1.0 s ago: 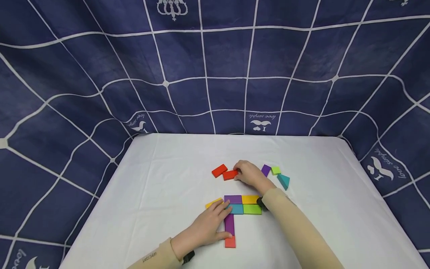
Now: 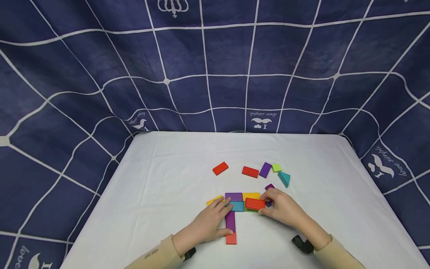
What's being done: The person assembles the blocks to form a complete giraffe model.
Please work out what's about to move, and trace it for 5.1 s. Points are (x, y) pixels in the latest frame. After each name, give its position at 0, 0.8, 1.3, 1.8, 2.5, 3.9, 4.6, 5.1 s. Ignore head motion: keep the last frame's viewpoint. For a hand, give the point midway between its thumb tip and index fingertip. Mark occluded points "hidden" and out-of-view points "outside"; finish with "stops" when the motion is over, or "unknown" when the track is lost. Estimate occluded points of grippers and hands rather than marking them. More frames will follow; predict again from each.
red rectangular block: (255, 204) (264, 229) (261, 224) stops
small purple square block: (268, 203) (268, 203) (268, 203) (268, 203) (268, 200) (271, 207) (266, 243) (265, 241)
right hand: (259, 210) (261, 238) (259, 231) (259, 229) (269, 202) (269, 213) (266, 251) (264, 246)

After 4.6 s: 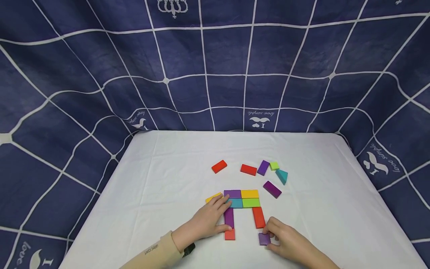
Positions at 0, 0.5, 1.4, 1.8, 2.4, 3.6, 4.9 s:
right hand: (264, 246) (262, 242) (259, 240) (260, 241) (259, 239) (254, 204) (255, 218)

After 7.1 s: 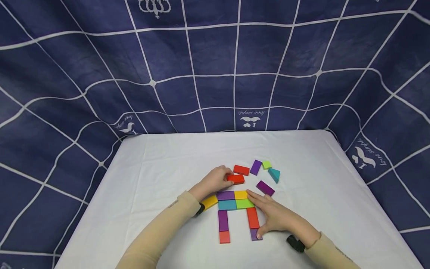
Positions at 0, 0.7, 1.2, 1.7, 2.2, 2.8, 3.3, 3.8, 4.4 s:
left hand: (231, 182) (217, 194) (216, 201) (212, 200) (206, 206) (219, 218) (225, 225) (227, 227) (227, 228)

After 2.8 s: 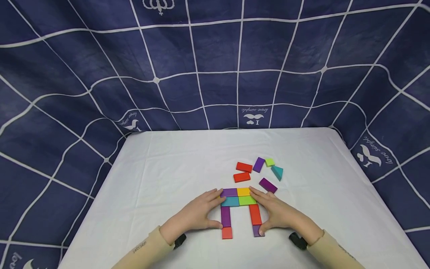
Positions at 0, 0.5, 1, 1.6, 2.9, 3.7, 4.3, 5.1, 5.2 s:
dark purple rectangular block: (268, 185) (268, 185) (268, 185) (268, 185) (269, 190) (260, 189) stops
left hand: (222, 214) (227, 222) (230, 224) stops

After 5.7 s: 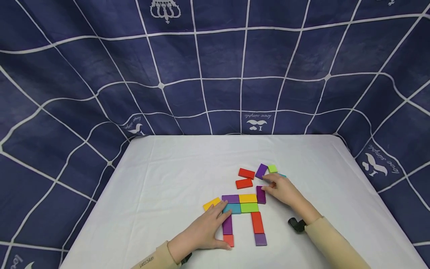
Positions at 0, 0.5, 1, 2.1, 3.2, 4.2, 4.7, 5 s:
red rectangular block: (244, 184) (244, 184) (244, 184) (244, 184) (244, 184) (244, 184) (244, 181) (256, 163)
right hand: (261, 185) (259, 172) (257, 176) (258, 178) (257, 187) (243, 186) (242, 183) (254, 166)

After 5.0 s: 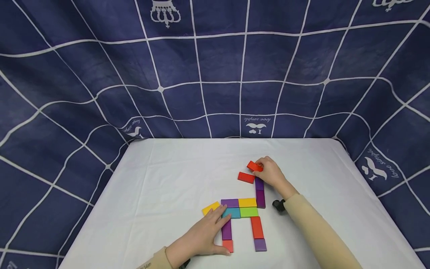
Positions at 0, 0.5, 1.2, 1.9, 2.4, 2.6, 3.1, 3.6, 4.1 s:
red rectangular block: (246, 177) (246, 177) (246, 177) (246, 177) (246, 177) (246, 177) (246, 177) (243, 177) (253, 153)
right hand: (253, 170) (256, 166) (257, 167) (258, 167) (257, 167) (257, 167) (253, 165) (238, 180) (250, 153)

